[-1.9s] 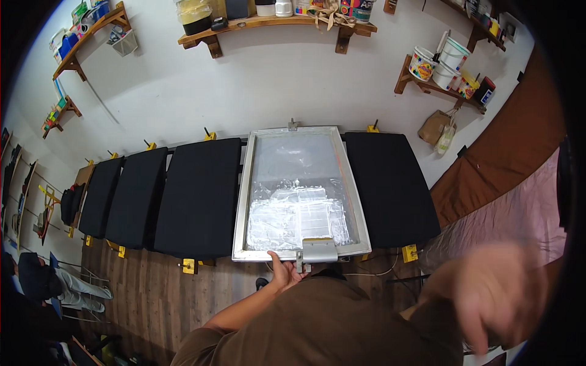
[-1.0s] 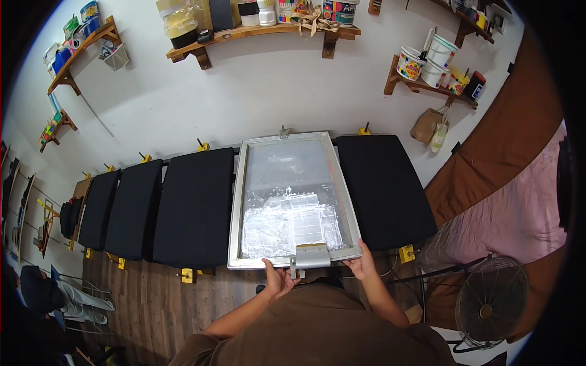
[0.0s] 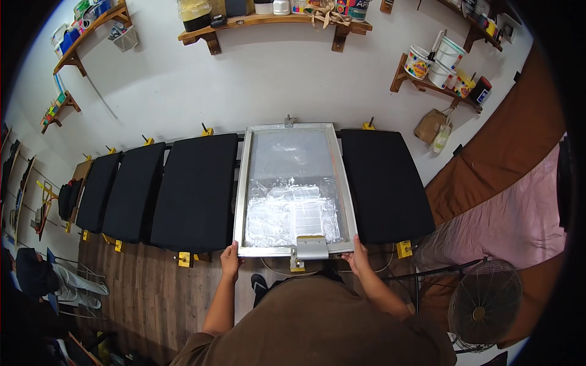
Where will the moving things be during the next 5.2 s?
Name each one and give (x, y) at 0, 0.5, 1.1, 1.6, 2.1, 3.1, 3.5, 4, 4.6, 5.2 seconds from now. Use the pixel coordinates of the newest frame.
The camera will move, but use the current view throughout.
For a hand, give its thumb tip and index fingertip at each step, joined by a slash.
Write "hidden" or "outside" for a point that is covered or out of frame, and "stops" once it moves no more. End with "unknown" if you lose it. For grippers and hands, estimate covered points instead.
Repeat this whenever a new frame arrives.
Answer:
metal-handled squeegee: (311, 247) (311, 247) (311, 238) (310, 234) (310, 231) (311, 230) (312, 232) (311, 235) (311, 237) (310, 224)
left hand: (234, 242)/(241, 247) (235, 250)/(239, 255) (309, 251)/(306, 235) (302, 236)/(303, 232) (303, 238)/(301, 232) (307, 237)/(303, 233) (307, 239)/(302, 235) (307, 242)/(302, 237) (306, 243)/(301, 238) (303, 228)/(303, 223)
right hand: (357, 235)/(347, 239) (350, 244)/(358, 242) (316, 247)/(314, 238) (318, 238)/(316, 233) (316, 238)/(316, 232) (315, 237)/(316, 231) (316, 240)/(317, 234) (314, 243)/(317, 237) (315, 243)/(316, 239) (315, 228)/(312, 222)

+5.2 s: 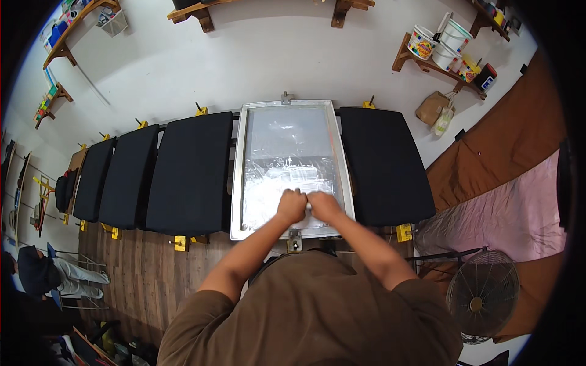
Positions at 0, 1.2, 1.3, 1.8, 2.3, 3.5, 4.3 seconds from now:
metal-handled squeegee: (308, 205) (309, 196) (309, 206) (306, 191) (308, 197) (308, 219) (307, 209)
left hand: (300, 209)/(300, 204) (300, 201)/(299, 198) (301, 211)/(299, 207) (299, 198)/(299, 194) (298, 201)/(299, 197) (299, 224)/(299, 221) (298, 215)/(295, 210)
right hand: (313, 209)/(310, 203) (314, 200)/(313, 196) (314, 209)/(314, 205) (313, 196)/(310, 192) (314, 200)/(310, 196) (317, 223)/(313, 218) (313, 213)/(310, 208)

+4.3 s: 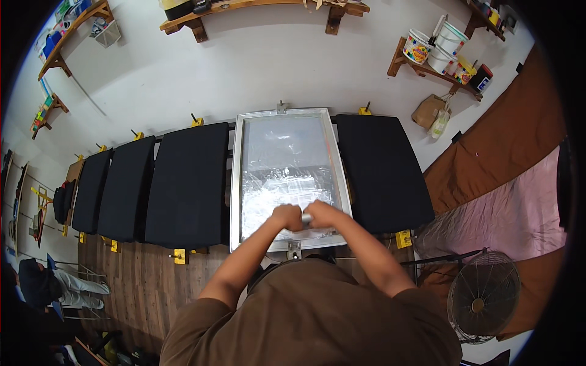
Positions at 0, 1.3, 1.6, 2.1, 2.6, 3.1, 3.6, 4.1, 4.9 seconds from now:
metal-handled squeegee: (306, 219) (306, 228) (303, 200) (306, 218) (306, 229) (304, 213) (304, 205) (305, 230) (308, 201)
left hand: (297, 225)/(294, 220) (298, 231)/(297, 228) (293, 208)/(295, 203) (296, 223)/(298, 219) (298, 232)/(297, 227) (295, 219)/(296, 214) (295, 210)/(295, 207) (298, 235)/(297, 231) (298, 208)/(300, 204)
right hand: (312, 223)/(308, 218) (313, 230)/(309, 223) (309, 208)/(304, 201) (311, 221)/(308, 215) (311, 230)/(307, 224) (309, 217)/(304, 210) (309, 210)/(307, 204) (312, 234)/(309, 227) (314, 207)/(310, 201)

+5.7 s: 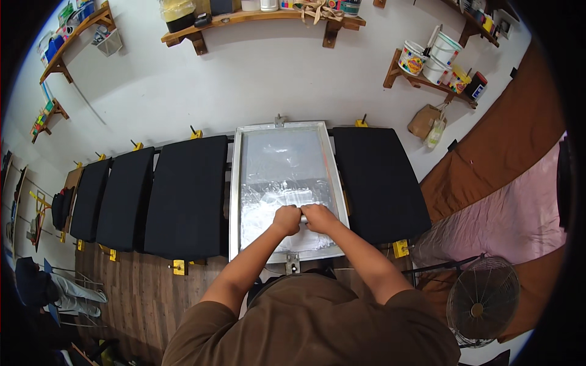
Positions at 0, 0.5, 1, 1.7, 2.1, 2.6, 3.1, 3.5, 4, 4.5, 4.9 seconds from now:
metal-handled squeegee: (303, 218) (301, 218) (305, 244) (306, 235) (305, 218) (305, 226) (303, 225) (306, 226) (306, 245) (305, 217) (305, 243)
left hand: (295, 223)/(296, 219) (292, 222)/(294, 218) (295, 246)/(297, 243) (296, 240)/(296, 237) (294, 227)/(296, 222) (295, 231)/(296, 227) (295, 230)/(296, 226) (297, 232)/(296, 228) (297, 246)/(299, 242) (295, 222)/(296, 219) (298, 248)/(300, 242)
right hand: (309, 221)/(306, 215) (307, 223)/(304, 216) (312, 244)/(308, 238) (312, 238)/(309, 232) (311, 226)/(307, 218) (311, 228)/(306, 221) (309, 229)/(307, 221) (309, 232)/(308, 224) (313, 244)/(310, 238) (310, 221)/(308, 214) (312, 245)/(310, 238)

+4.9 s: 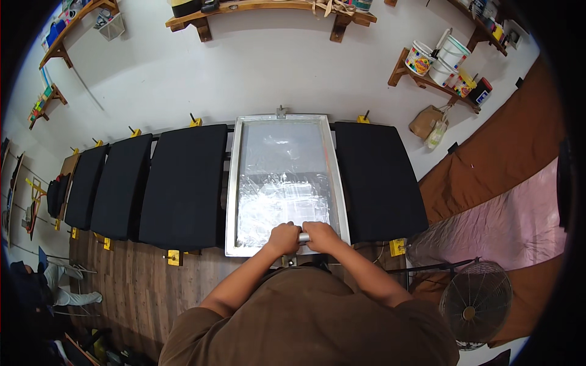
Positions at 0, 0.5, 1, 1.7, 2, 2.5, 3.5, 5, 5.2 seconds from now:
metal-handled squeegee: (303, 237) (303, 250) (308, 244) (308, 244) (308, 244) (308, 244) (308, 244) (331, 204) (337, 210)
left hand: (295, 242)/(298, 236) (296, 263)/(297, 246) (224, 240)/(224, 243) (217, 229)/(219, 245) (217, 228)/(219, 244) (219, 230)/(221, 245) (225, 234)/(226, 247) (244, 233)/(226, 223) (235, 246)/(215, 240)
right hand: (310, 239)/(307, 232) (307, 263)/(305, 246) (344, 239)/(354, 242) (357, 231)/(358, 243) (357, 231)/(358, 243) (356, 231)/(357, 242) (346, 237)/(352, 247) (332, 204)/(334, 205) (336, 208)/(337, 210)

